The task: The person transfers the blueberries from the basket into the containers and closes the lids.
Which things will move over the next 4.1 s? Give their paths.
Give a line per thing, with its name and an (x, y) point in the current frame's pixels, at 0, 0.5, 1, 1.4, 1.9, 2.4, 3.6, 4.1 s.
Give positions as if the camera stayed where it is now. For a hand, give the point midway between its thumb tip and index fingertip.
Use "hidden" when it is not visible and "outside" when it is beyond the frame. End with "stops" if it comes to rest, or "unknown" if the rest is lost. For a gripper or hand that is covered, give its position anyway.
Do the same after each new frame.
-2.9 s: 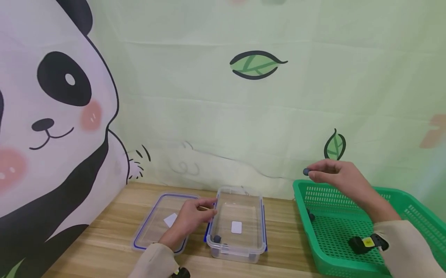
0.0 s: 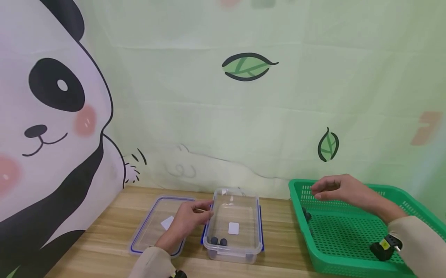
pale blueberry: hidden hidden hidden (309, 214) (301, 178) (265, 187) (230, 244) (230, 244)
right hand: (304, 189) (301, 214) (301, 223) (300, 208) (294, 176) (260, 184) (233, 223) (262, 188)

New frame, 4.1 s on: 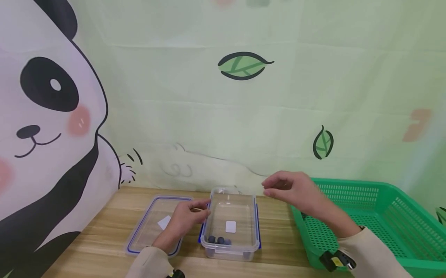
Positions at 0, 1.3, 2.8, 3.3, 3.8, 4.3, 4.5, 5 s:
dark blueberry: hidden (304, 213) (306, 166) (287, 171) (245, 208) (232, 231) (235, 248) (235, 248)
right hand: (259, 187) (298, 203) (299, 166) (282, 170) (243, 203) (231, 226) (231, 228) (234, 214)

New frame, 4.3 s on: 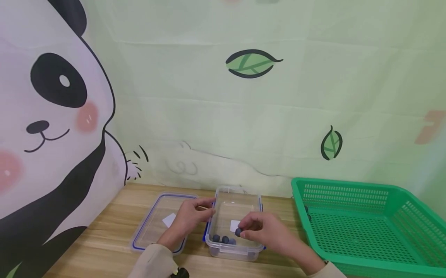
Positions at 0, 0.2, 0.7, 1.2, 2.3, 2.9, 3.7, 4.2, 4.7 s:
dark blueberry: (238, 232) (241, 249) stops
dark blueberry: hidden hidden hidden hidden (309, 217) (305, 198) (298, 169) (259, 193) (234, 225)
right hand: (236, 225) (236, 227) (239, 214) (269, 181) (302, 207) (299, 207) (291, 168) (256, 189) (231, 219)

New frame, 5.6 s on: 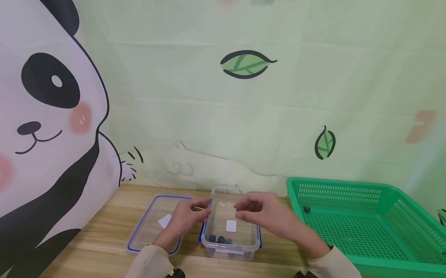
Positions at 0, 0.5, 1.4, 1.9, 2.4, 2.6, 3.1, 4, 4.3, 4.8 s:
dark blueberry: (307, 208) (307, 208) (307, 208) (307, 210) (300, 185) (297, 175) (273, 177) (232, 225) (236, 240) (236, 240)
right hand: (232, 206) (271, 176) (298, 199) (297, 205) (292, 183) (290, 174) (267, 175) (230, 219) (232, 215) (256, 181)

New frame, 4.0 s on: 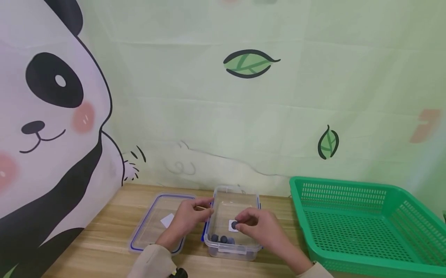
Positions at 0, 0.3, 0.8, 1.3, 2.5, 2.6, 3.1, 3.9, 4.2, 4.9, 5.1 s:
dark blueberry: (235, 225) (238, 240) stops
dark blueberry: hidden hidden hidden hidden hidden hidden hidden (304, 172) (277, 178) (236, 215) (235, 217)
right hand: (232, 218) (235, 215) (258, 181) (289, 173) (294, 204) (295, 202) (291, 205) (294, 170) (269, 176) (232, 209) (231, 212)

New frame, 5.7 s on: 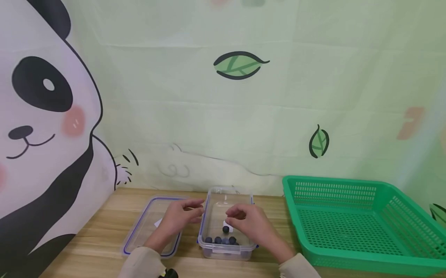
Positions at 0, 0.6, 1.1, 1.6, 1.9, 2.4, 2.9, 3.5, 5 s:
clear plastic lid with blue trim: (156, 225) (156, 225) (156, 225) (157, 227) (154, 232) (150, 217) (185, 198) (229, 194) (231, 188)
left hand: (203, 200) (167, 186) (145, 198) (142, 211) (139, 214) (137, 199) (165, 183) (203, 179) (205, 179)
right hand: (223, 212) (187, 205) (172, 213) (178, 223) (177, 224) (176, 212) (211, 191) (250, 184) (251, 182)

